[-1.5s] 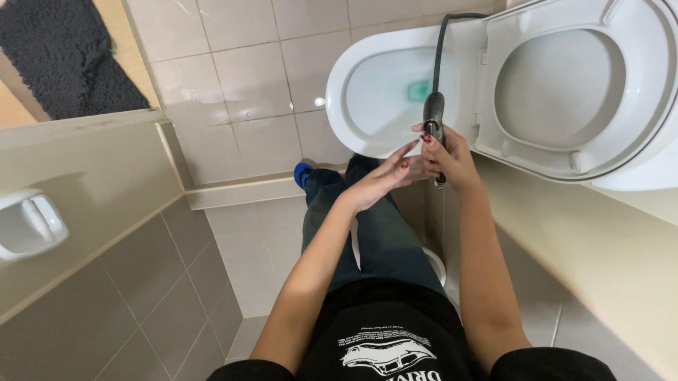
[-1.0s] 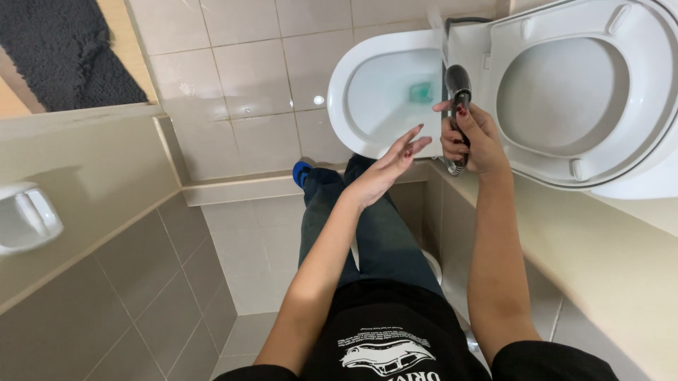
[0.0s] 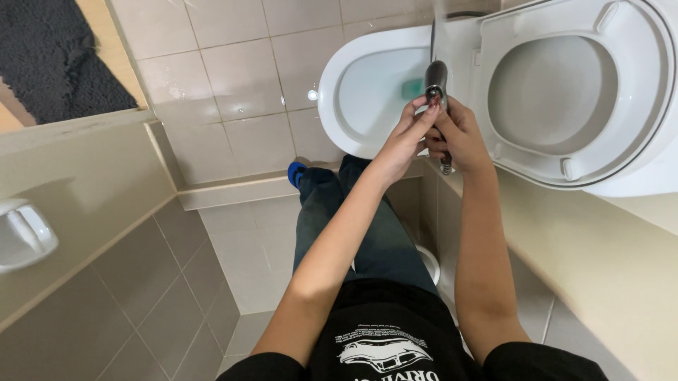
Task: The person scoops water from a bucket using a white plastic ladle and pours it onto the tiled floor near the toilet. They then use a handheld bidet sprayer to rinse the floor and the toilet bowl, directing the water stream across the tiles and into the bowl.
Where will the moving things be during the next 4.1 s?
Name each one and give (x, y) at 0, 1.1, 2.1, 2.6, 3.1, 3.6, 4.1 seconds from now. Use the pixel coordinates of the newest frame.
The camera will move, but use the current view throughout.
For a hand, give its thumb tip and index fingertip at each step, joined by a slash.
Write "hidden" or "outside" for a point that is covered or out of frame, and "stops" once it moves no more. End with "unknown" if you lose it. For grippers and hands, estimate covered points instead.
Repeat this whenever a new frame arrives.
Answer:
dark metal bidet sprayer with hose: (438, 97) (407, 112) (337, 146) (286, 196) (281, 216) (268, 214) (253, 171)
left hand: (430, 107)/(431, 97) (397, 131)/(399, 110) (340, 158)/(349, 140) (298, 184)/(297, 178) (287, 204)/(285, 200) (273, 206)/(275, 200) (262, 165)/(264, 157)
right hand: (437, 103)/(427, 109) (398, 134)/(395, 126) (333, 173)/(328, 155) (298, 209)/(296, 201) (298, 223)/(293, 221) (284, 220)/(283, 215) (268, 184)/(267, 176)

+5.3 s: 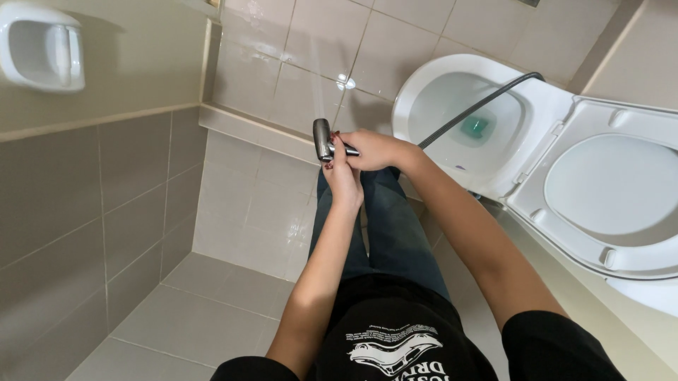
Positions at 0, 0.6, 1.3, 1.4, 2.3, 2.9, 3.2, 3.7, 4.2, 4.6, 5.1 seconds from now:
dark metal bidet sprayer with hose: (328, 145) (323, 141) (356, 139) (364, 141) (382, 153) (322, 175) (324, 192) (324, 194) (353, 192) (363, 189) (353, 164)
left hand: (335, 140)/(337, 133) (328, 135)/(333, 130) (363, 136)/(365, 133) (372, 137)/(372, 134) (390, 156)/(395, 153) (329, 170)/(336, 166) (328, 188)/(340, 179) (327, 192)/(338, 185) (356, 185)/(367, 190) (371, 188)/(373, 187) (357, 160)/(366, 157)
right hand: (342, 160)/(335, 150) (335, 154)/(330, 147) (367, 155)/(364, 151) (375, 158)/(372, 151) (383, 173)/(390, 160) (334, 190)/(334, 180) (336, 200)/(334, 197) (337, 209)/(339, 204) (359, 203)/(362, 206) (371, 204)/(367, 203) (362, 186)/(361, 176)

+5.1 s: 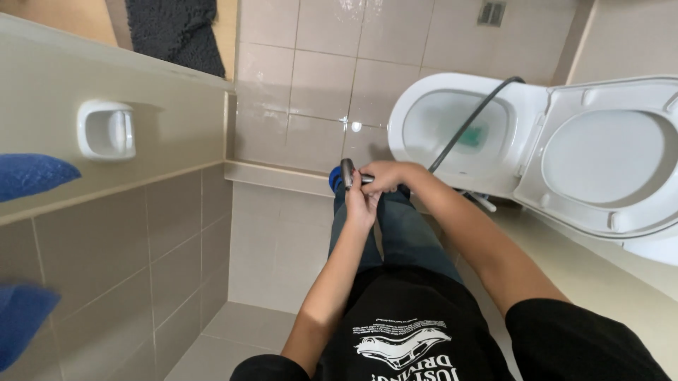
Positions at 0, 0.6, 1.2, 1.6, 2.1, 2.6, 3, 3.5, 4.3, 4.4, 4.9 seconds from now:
dark metal bidet sprayer with hose: (352, 176) (364, 166) (380, 162) (414, 174) (456, 171) (488, 155) (529, 202) (519, 271) (526, 251) (522, 251) (487, 247)
left hand: (355, 172)/(362, 169) (366, 159)/(374, 161) (387, 156)/(391, 161) (424, 171)/(419, 172) (468, 175)/(452, 165) (473, 172)/(454, 134) (422, 186)/(408, 144) (384, 204)/(378, 173) (388, 193)/(384, 165) (391, 195)/(389, 167) (406, 229)/(423, 216)
right hand: (361, 192)/(361, 185) (371, 190)/(366, 173) (386, 184)/(385, 177) (413, 199)/(410, 187) (447, 195)/(446, 180) (457, 176)/(470, 158) (511, 183)/(510, 190) (514, 260)/(505, 263) (526, 246)/(512, 243) (523, 246)/(508, 242) (486, 244)/(473, 237)

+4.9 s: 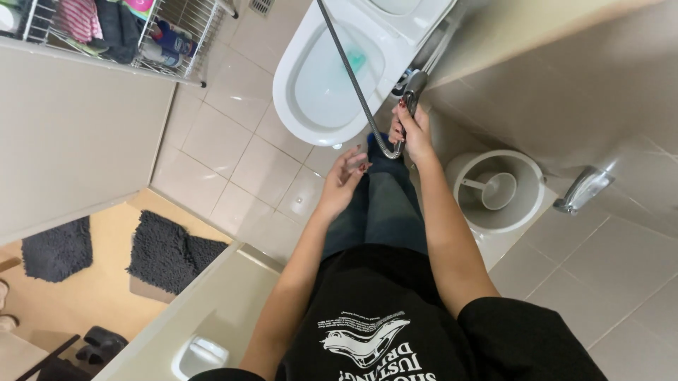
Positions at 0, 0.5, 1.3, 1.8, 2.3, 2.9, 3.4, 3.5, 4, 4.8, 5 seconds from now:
dark metal bidet sprayer with hose: (410, 101) (414, 110) (427, 114) (429, 113) (433, 109) (367, 140) (402, 164) (412, 167) (410, 176) (376, 187) (369, 185)
left hand: (359, 170)/(356, 148) (336, 191)/(332, 172) (379, 233)/(368, 221) (377, 236)/(365, 225) (376, 239)/(364, 228) (383, 224)/(371, 214) (395, 233)/(385, 223) (397, 234)/(388, 225) (389, 239)/(378, 230) (387, 246)/(377, 237) (385, 246)/(376, 236)
right hand: (402, 102)/(397, 110) (407, 113)/(401, 121) (438, 92)/(422, 109) (441, 94)/(428, 104) (445, 88)/(425, 101) (378, 159)/(374, 139) (424, 169)/(417, 155) (422, 168)/(415, 156) (429, 171)/(419, 166) (394, 194)/(389, 178) (384, 196)/(384, 177)

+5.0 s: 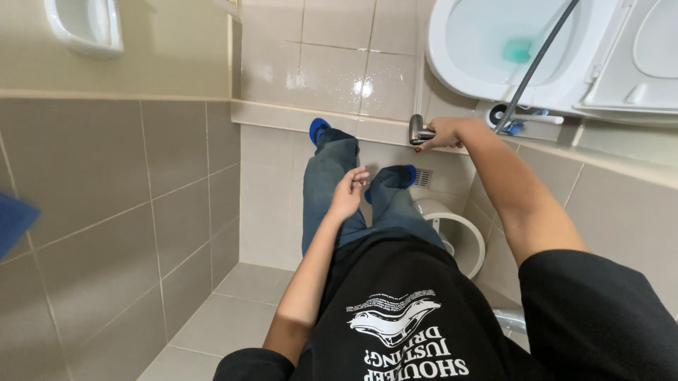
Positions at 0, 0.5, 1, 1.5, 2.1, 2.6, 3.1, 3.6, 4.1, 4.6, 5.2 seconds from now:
dark metal bidet sprayer with hose: (420, 132) (426, 125) (552, 99) (589, 154) (583, 127) (619, 44) outside outside (532, 103) (512, 85) (445, 33)
left hand: (359, 183)/(365, 168) (371, 180)/(377, 167) (374, 166)/(382, 151) (373, 138)/(377, 119) (372, 102)/(379, 83) outside outside outside (514, 62)/(522, 63) (510, 35)/(513, 39) outside
right hand: (418, 154)/(432, 144) (431, 149)/(437, 133) (518, 97)/(537, 97) (556, 141)/(567, 138) (564, 109)/(566, 107) (603, 18)/(614, 21) outside outside (562, 69)/(562, 73) (537, 52)/(533, 60) (470, 8)/(462, 30)

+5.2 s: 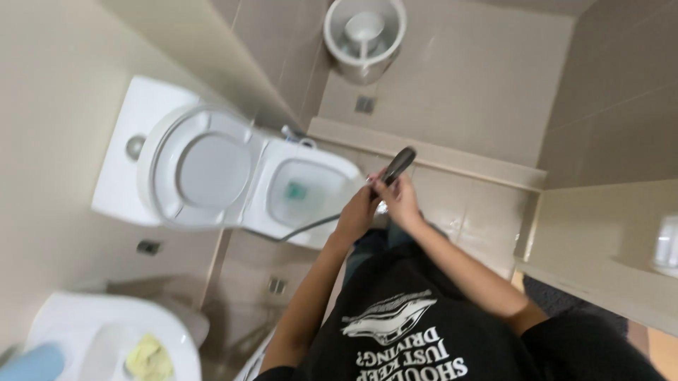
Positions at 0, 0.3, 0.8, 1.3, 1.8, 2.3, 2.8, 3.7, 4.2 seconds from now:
dark metal bidet sprayer with hose: (393, 171) (406, 177) (417, 183) (414, 171) (416, 159) (417, 161) (412, 169) (397, 182) (387, 186)
left hand: (380, 199)/(375, 192) (392, 199)/(392, 189) (407, 212)/(404, 199) (397, 201)/(393, 192) (397, 183)/(393, 173) (401, 188)/(397, 178) (397, 194)/(393, 191) (386, 198)/(392, 191) (378, 197)/(388, 184)
right hand: (378, 182)/(381, 172) (389, 192)/(393, 179) (404, 195)/(406, 186) (397, 183)/(402, 177) (399, 168)/(405, 159) (400, 172)/(408, 165) (396, 183)/(403, 176) (386, 201)/(397, 191) (380, 202)/(389, 190)

